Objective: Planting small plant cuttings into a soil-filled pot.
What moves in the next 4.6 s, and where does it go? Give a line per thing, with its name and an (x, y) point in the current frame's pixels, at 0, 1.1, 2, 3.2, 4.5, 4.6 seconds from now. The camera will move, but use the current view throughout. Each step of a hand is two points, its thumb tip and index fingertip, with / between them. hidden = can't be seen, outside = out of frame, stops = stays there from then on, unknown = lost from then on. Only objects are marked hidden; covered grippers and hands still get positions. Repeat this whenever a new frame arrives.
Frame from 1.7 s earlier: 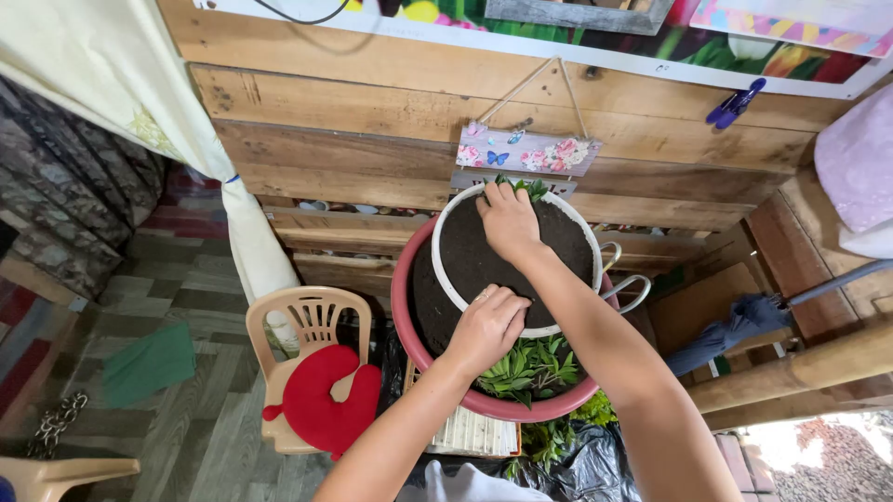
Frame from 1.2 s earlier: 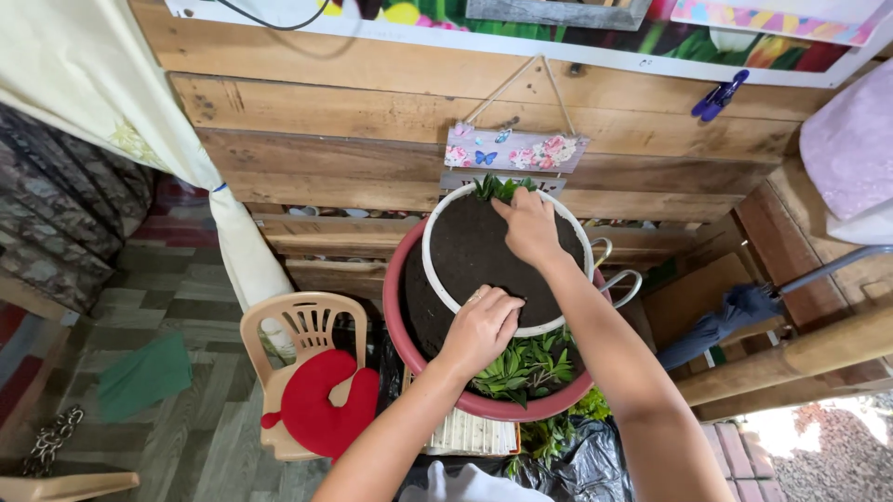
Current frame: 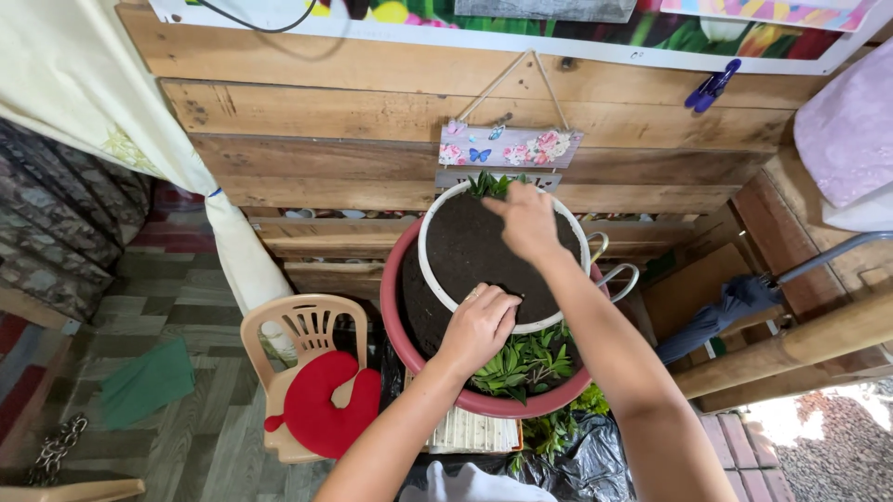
left hand: (512, 310)/(514, 304) (516, 312)/(518, 306) (515, 315)/(517, 307) (500, 322)/(495, 319) (519, 302)/(515, 299) (522, 302)/(520, 299)
right hand: (511, 220)/(485, 202) (551, 219)/(539, 197) (506, 232)/(510, 205) (539, 307)/(535, 290) (548, 314)/(547, 312) (539, 316)/(546, 314)

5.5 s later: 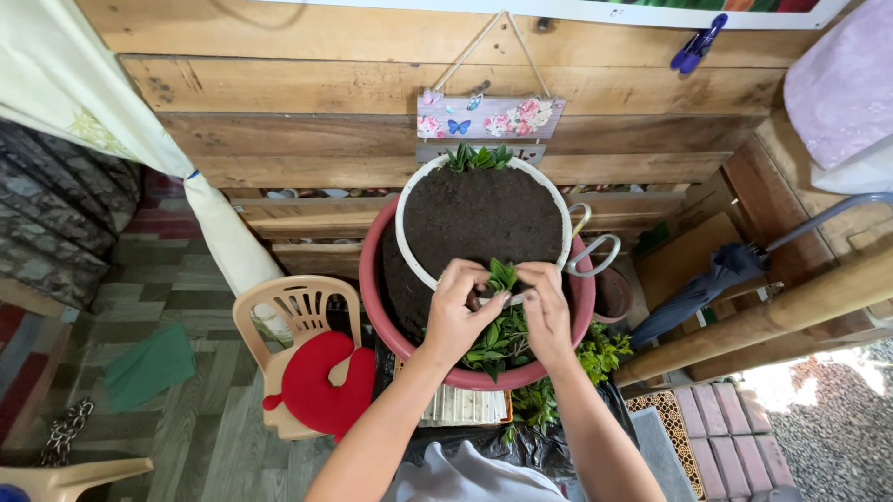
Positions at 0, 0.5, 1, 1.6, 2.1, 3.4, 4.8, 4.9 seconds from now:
small green leafy cutting: (501, 278) (515, 278) (511, 284) (514, 246) (499, 171) (480, 173) (488, 178) (488, 178)
left hand: (505, 295)/(490, 283) (504, 298)/(493, 283) (494, 297)/(488, 290) (501, 294)/(488, 286) (497, 293)/(489, 294) (498, 293)/(487, 298) (483, 262)/(475, 251) (483, 235)/(463, 206)
right hand: (526, 291)/(517, 275) (518, 285)/(514, 275) (499, 307)/(513, 258) (514, 252)/(513, 239) (491, 174)/(497, 161) (482, 183)/(489, 170) (523, 196)/(503, 183) (517, 200)/(496, 189)

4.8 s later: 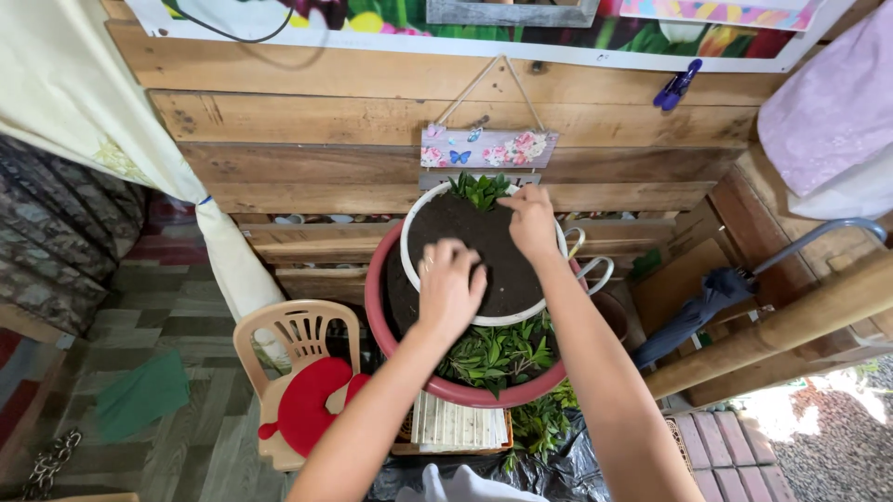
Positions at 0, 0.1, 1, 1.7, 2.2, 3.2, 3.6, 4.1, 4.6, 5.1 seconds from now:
left hand: (481, 272)/(474, 262) (481, 247)/(462, 220) (486, 224)/(479, 208) (472, 228)/(474, 213) (468, 223)/(470, 204) (463, 226)/(472, 212) (464, 230)/(471, 211) (464, 235)/(467, 205) (466, 231)/(475, 211) (465, 230)/(468, 211)
right hand: (519, 212)/(500, 200) (513, 215)/(493, 205) (510, 222)/(493, 212) (514, 226)/(491, 216) (493, 216)/(499, 206) (508, 217)/(490, 208) (512, 225)/(491, 221) (511, 229)/(496, 219) (496, 223)/(488, 214) (505, 221)/(491, 208)

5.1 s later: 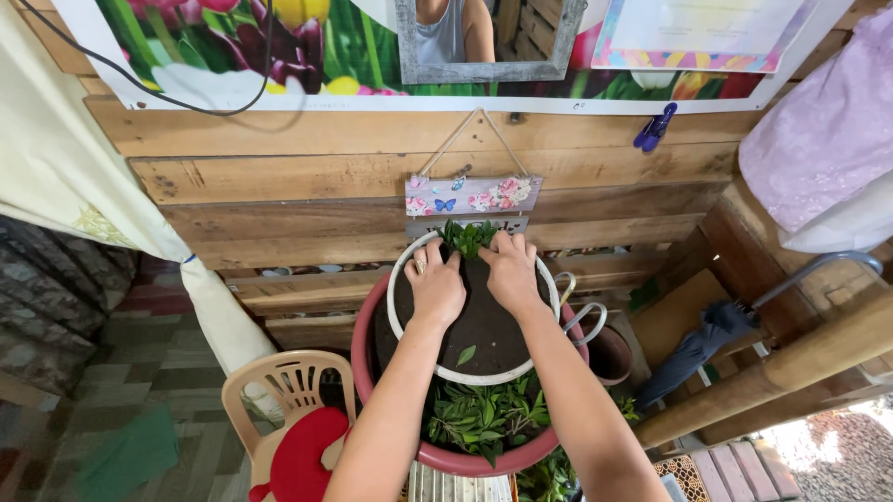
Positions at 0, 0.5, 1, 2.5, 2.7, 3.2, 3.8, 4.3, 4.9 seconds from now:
small green leafy cutting: hidden hidden hidden hidden hidden hidden (477, 367) (464, 352) (461, 356)
left hand: (454, 276)/(456, 256) (454, 273)/(458, 258) (471, 283)/(464, 268) (446, 329)/(445, 326) (448, 329)/(447, 327) (458, 414)/(463, 407) (451, 391)/(449, 386) (476, 382)/(476, 369) (483, 379)/(482, 375)
right hand: (494, 265)/(479, 252) (495, 272)/(479, 261) (498, 268)/(478, 258) (470, 354)/(468, 349) (496, 345)/(496, 341) (594, 428)/(590, 421) (538, 388)/(535, 379) (486, 370)/(486, 367) (584, 415)/(587, 413)

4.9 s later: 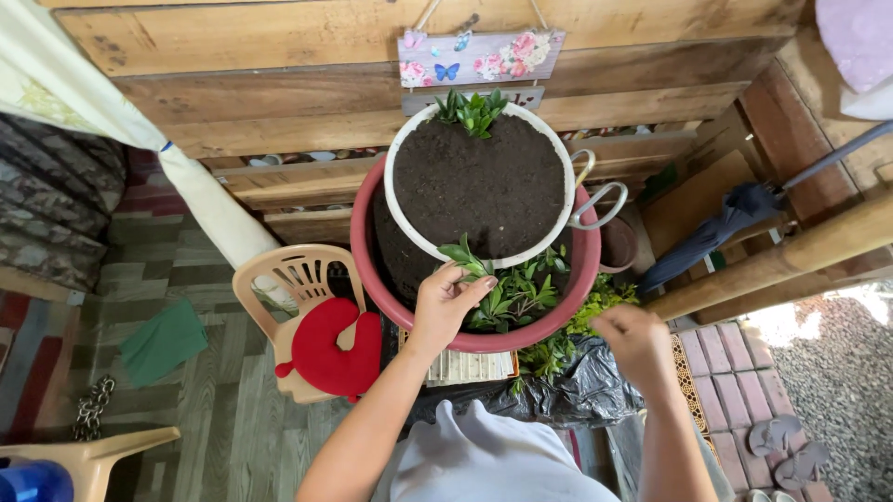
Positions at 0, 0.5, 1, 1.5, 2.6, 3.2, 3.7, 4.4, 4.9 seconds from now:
small green leafy cutting: (466, 261) (485, 268) (489, 267) (492, 267) (522, 256) (515, 236) (529, 181) (514, 114) (512, 115)
left hand: (490, 284)/(489, 280) (503, 287)/(496, 293) (498, 294)/(493, 282) (501, 287)/(498, 286) (512, 283)/(505, 260) (499, 248)/(501, 245) (495, 242)/(493, 225) (498, 246)/(497, 233) (498, 245)/(498, 237)
right hand: (595, 318)/(598, 316) (511, 298)/(519, 288) (506, 292)/(503, 290) (520, 288)/(517, 285) (530, 249)/(528, 241) (520, 243)/(517, 232) (526, 192)/(524, 183) (520, 120)/(523, 106) (517, 130)/(524, 114)

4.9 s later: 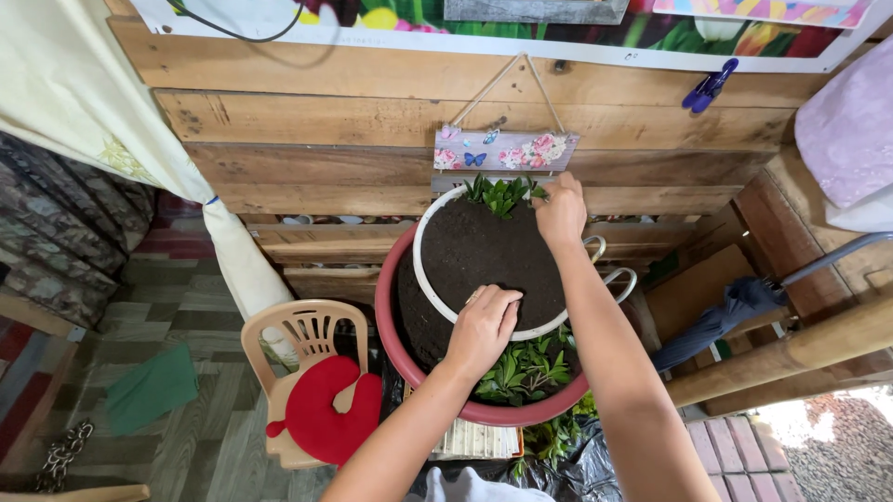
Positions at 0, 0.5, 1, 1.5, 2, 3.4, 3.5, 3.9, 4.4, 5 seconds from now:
small green leafy cutting: hidden hidden hidden hidden hidden (499, 299) (499, 305) (491, 313) (490, 312) (477, 308)
left hand: (516, 304)/(516, 297) (515, 301)/(516, 295) (507, 298)/(510, 294) (508, 298)/(513, 291) (491, 318)/(496, 309) (494, 318)/(496, 316) (495, 318)/(494, 296) (495, 322)/(498, 300) (493, 322)/(490, 306) (483, 312)/(480, 303)
right hand: (535, 201)/(542, 188) (531, 204)/(537, 190) (560, 231)/(560, 210) (564, 329)/(568, 317) (563, 334)/(560, 323) (514, 308)/(512, 308) (515, 311)/(513, 313) (511, 325)/(508, 327) (513, 327)/(508, 325) (513, 331)/(512, 321)

